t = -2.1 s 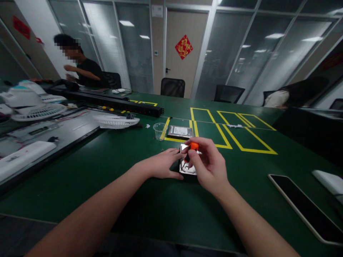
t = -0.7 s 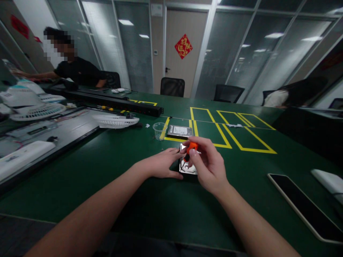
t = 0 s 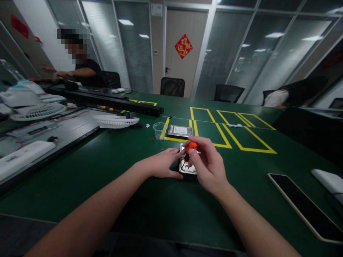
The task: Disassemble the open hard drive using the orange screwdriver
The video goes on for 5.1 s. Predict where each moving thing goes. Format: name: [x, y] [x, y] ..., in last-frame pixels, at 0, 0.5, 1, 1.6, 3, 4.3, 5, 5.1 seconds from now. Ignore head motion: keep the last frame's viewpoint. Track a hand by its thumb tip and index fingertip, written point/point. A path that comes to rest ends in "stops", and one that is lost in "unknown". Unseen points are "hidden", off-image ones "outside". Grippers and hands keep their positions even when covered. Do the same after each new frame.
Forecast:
right hand: [189, 151]/[185, 139] [188, 151]/[185, 140] [187, 151]/[184, 140] [187, 151]/[184, 139] [182, 155]/[179, 142] [192, 150]/[183, 137] [186, 150]/[187, 141] [189, 150]/[185, 140]

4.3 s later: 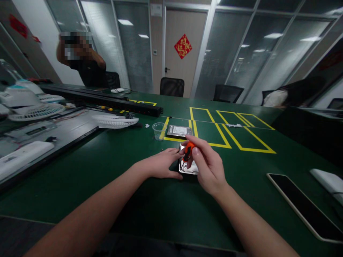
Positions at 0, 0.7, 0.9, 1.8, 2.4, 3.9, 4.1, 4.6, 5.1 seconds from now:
right hand: [191, 150]/[182, 137] [186, 150]/[186, 141] [189, 150]/[184, 141] [187, 150]/[186, 141] [190, 149]/[188, 141] [195, 149]/[185, 140] stops

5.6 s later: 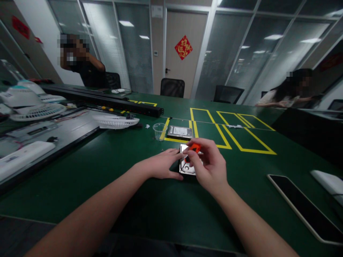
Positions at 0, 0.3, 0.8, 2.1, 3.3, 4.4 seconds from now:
right hand: [187, 151]/[188, 142] [196, 149]/[186, 139] [188, 150]/[188, 142] stops

